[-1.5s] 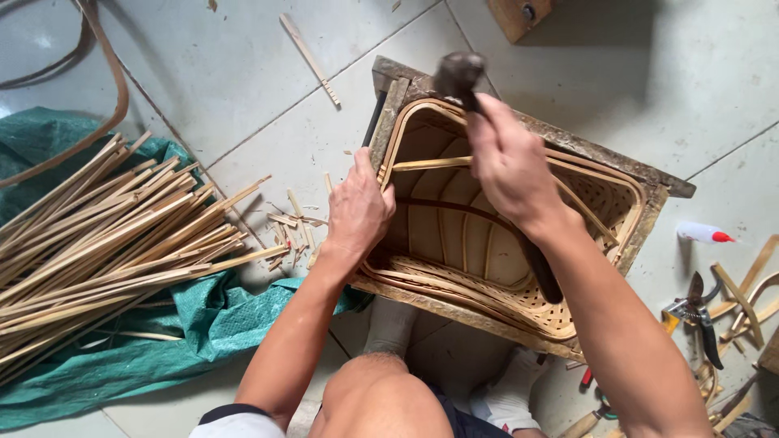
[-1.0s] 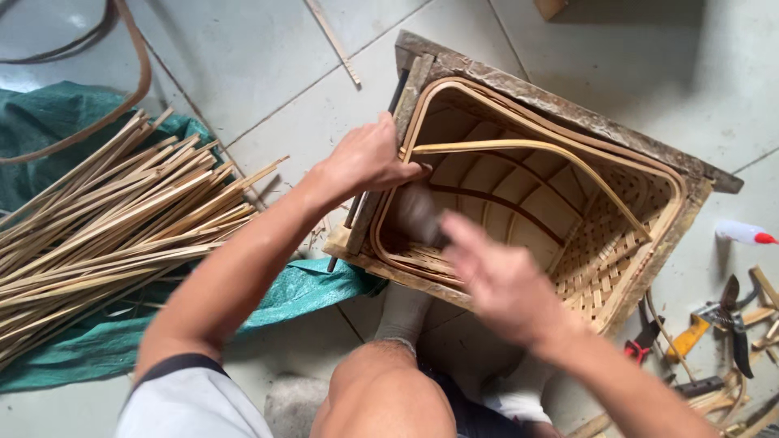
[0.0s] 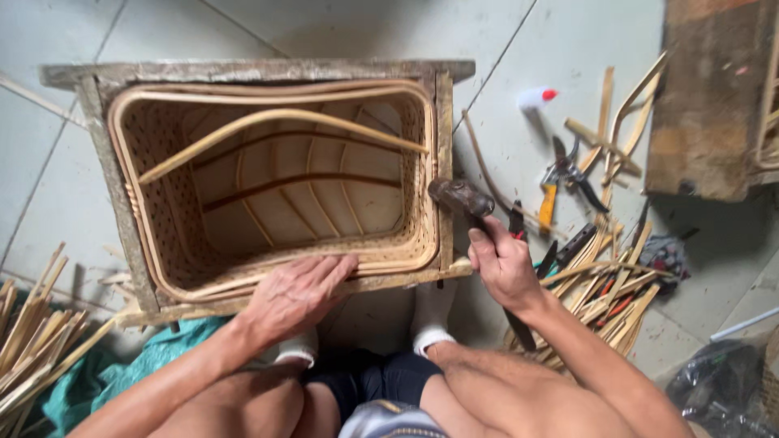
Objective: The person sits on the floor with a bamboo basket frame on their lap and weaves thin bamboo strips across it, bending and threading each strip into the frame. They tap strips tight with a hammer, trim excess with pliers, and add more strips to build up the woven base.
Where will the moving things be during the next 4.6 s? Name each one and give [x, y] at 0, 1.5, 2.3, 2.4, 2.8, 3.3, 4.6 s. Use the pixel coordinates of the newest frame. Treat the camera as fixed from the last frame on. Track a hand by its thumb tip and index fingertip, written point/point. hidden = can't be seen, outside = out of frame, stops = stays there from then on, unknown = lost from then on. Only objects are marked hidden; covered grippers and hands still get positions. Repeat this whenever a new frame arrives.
woven bamboo basket in wooden frame: [274, 189] [275, 176] [286, 186] [287, 189] [283, 187] [286, 185] [301, 202]
dark hammer: [481, 225] [477, 283] stops
red and black pliers: [516, 223] [517, 255] [416, 283] [416, 282] [414, 286] [411, 285] [425, 151]
left hand: [341, 294]/[350, 255] [442, 216]/[426, 215] [455, 240]/[433, 231] [456, 242]/[434, 232] [457, 242]/[434, 235] [453, 239]/[435, 233] [399, 81]/[405, 65]
right hand: [477, 235]/[473, 226] [511, 274]/[526, 270] [399, 315]/[381, 277] [398, 308]/[379, 272] [398, 308]/[382, 282] [401, 317]/[381, 277] [417, 184]/[395, 176]

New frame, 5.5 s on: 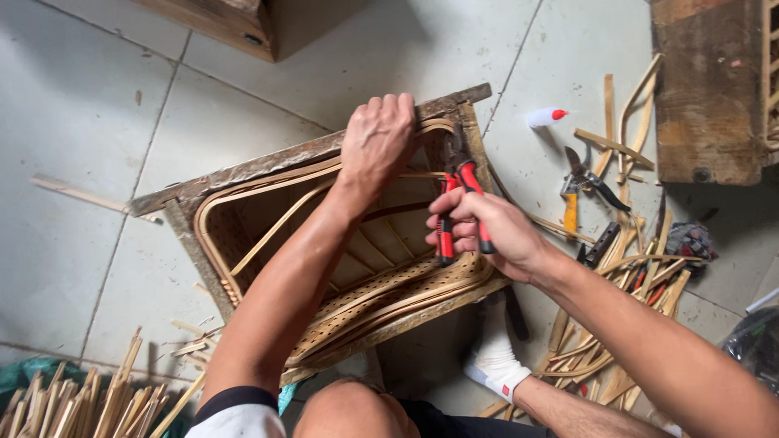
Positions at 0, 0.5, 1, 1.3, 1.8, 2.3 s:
woven bamboo basket in wooden frame: [347, 243] [357, 232] [316, 241] [325, 241] [310, 233] [335, 211]
red and black pliers: [460, 183] [518, 205] [521, 263] [516, 258] stops
curved bamboo strip: [517, 207] [517, 207] [517, 207] [517, 207] [511, 164] [294, 197]
left hand: [400, 113]/[397, 116] [344, 137]/[331, 119] [319, 172]/[285, 142] [279, 221]/[224, 177] [223, 301]/[193, 299] [238, 281]/[200, 274]
right hand: [459, 210]/[438, 210] [528, 240]/[511, 228] [515, 283]/[524, 272] [556, 207]/[558, 208] [487, 144]/[490, 141] [269, 229]/[223, 216]

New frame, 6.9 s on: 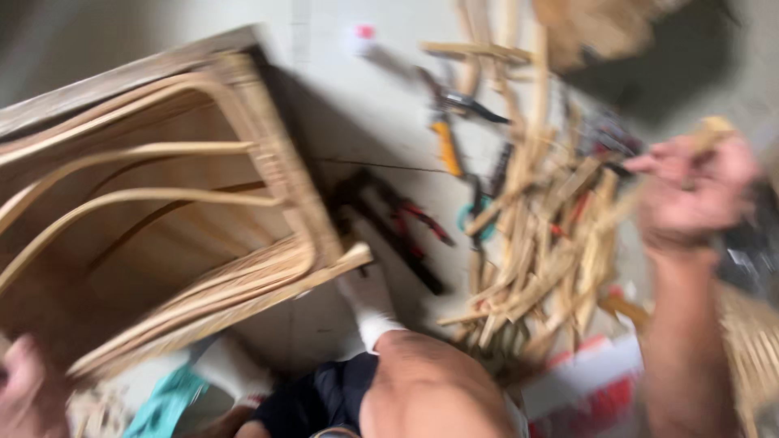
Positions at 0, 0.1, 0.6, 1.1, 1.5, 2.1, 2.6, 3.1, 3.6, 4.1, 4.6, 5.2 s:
woven bamboo basket in wooden frame: [134, 219] [123, 221] [139, 190] [123, 191] [89, 180] [103, 178] [145, 191] [122, 206] [199, 207] [219, 216] [197, 224] [205, 231]
curved bamboo strip: [645, 189] [610, 125] [15, 198] [97, 208] [164, 188] [163, 188] [209, 214] [145, 205] [174, 226] stops
left hand: [33, 330]/[11, 341] [46, 322]/[25, 334] [72, 293]/[4, 296] [66, 295]/outside [47, 286]/outside [61, 289]/[15, 270] [100, 311]/[64, 296] [71, 300]/[10, 289] [134, 139]/[82, 112] [133, 137]/[101, 141] [157, 148]/[84, 133] [167, 106]/[121, 114]
right hand: [676, 144]/[701, 139] [588, 88]/[608, 51] outside outside [35, 260]/[12, 262] [50, 274]/[35, 270] [110, 288]/[104, 281] [70, 227]/[67, 229] [157, 87]/[176, 115] [162, 110]/[193, 136] [201, 100]/[155, 50] [433, 97]/[428, 95]

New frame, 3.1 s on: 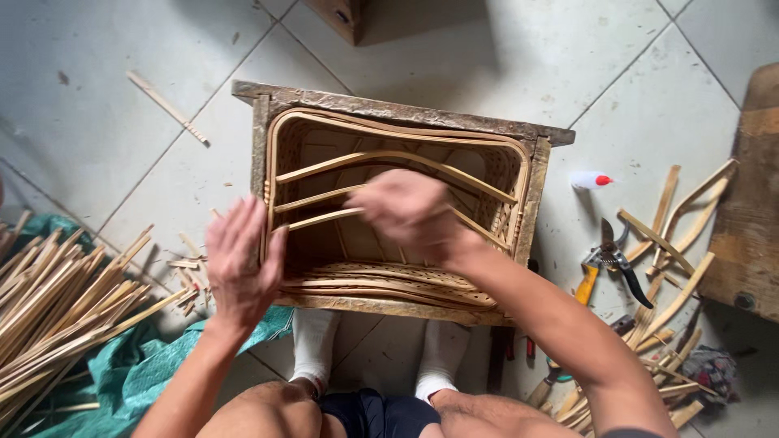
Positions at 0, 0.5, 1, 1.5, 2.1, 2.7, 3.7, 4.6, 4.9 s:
woven bamboo basket in wooden frame: [396, 207] [393, 222] [394, 235] [386, 233] [370, 234] [368, 229] [362, 224] [360, 220] [377, 224]
dark hammer: [497, 355] [497, 355] [497, 355] [497, 355] [497, 355] [527, 310] [552, 385] [562, 364] [548, 374]
curved bamboo strip: [396, 211] [393, 238] stops
left hand: [283, 227]/[267, 198] [385, 150]/[375, 116] [380, 145]/[364, 136] [399, 167]/[366, 129] [416, 143]/[387, 128] [430, 340]/[439, 290] [413, 336]/[456, 311] [395, 331]/[418, 280] [391, 327]/[408, 297]
right hand: [359, 198]/[351, 195] [439, 138]/[426, 157] [432, 154]/[426, 176] [461, 165]/[465, 123] [613, 270]/[606, 264] [505, 335]/[533, 320] [548, 395]/[554, 371] [546, 381]/[545, 372] [545, 398]/[534, 407]

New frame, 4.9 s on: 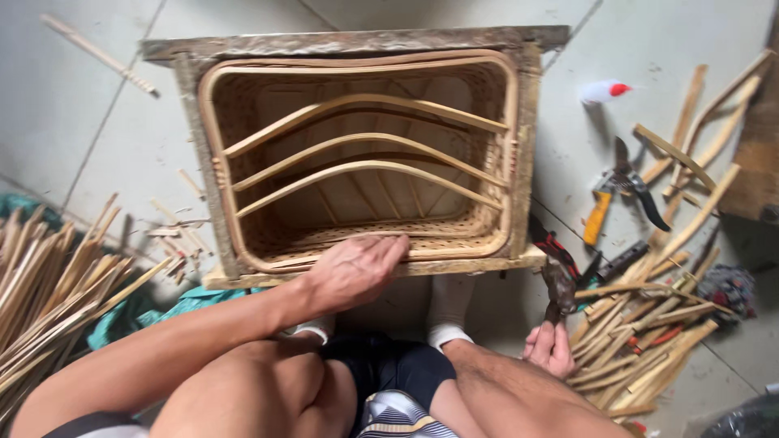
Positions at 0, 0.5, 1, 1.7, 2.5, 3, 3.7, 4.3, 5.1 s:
woven bamboo basket in wooden frame: [359, 164] [373, 164] [332, 163] [339, 168] [344, 164] [345, 171] [335, 168] [337, 168] [371, 160]
dark hammer: [555, 304] [500, 307] [494, 310] stops
red and black pliers: [551, 247] [551, 247] [560, 251] [518, 333] [484, 293] [486, 323] [550, 238] [579, 250] [609, 179]
left hand: [386, 273]/[402, 240] [411, 291]/[417, 239] [495, 238]/[494, 232] [515, 256]/[497, 241] [522, 254]/[498, 239] [509, 257]/[508, 260] [471, 273]/[463, 273] [450, 292]/[460, 258] [394, 276]/[420, 226]
right hand: [552, 326]/[541, 336] [486, 311]/[492, 309] [538, 284]/[573, 251] [467, 406]/[449, 353] [452, 322]/[441, 299] [465, 387]/[442, 347] [595, 273]/[571, 233] [640, 293]/[610, 246] [603, 236]/[575, 213]

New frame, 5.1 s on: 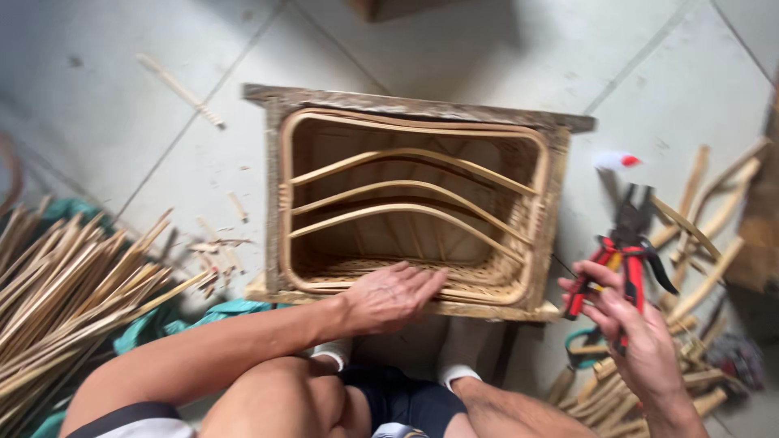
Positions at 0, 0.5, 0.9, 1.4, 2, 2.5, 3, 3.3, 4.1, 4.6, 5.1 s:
woven bamboo basket in wooden frame: [411, 207] [413, 199] [407, 207] [407, 207] [391, 216] [376, 214] [395, 217] [395, 217] [391, 211] [384, 210] [402, 216]
red and black pliers: [623, 246] [625, 252] [604, 254] [567, 285] [560, 282] [559, 287] [571, 284] stops
short bamboo strip: [682, 224] [682, 224] [682, 224] [682, 224] [682, 224] [682, 224] [756, 253] [723, 246] [552, 246] [543, 235] [532, 230]
left hand: [416, 313]/[444, 269] [283, 282]/[282, 250] [282, 241]/[268, 215] [381, 152]/[355, 86] [430, 147]/[389, 110] [382, 131]/[375, 108] [316, 223]/[306, 182] [381, 344]/[395, 278] [395, 320]/[414, 290] [396, 320]/[412, 291] [446, 213]/[462, 165]
right hand: [615, 295]/[589, 272] [613, 282]/[611, 266] [590, 286]/[598, 272] [547, 311]/[562, 301] [536, 319]/[558, 297] [531, 318]/[553, 295] [663, 242]/[686, 221] [668, 227]/[672, 220] [555, 174]/[567, 146] [532, 179]/[545, 149] [502, 176]/[509, 149]

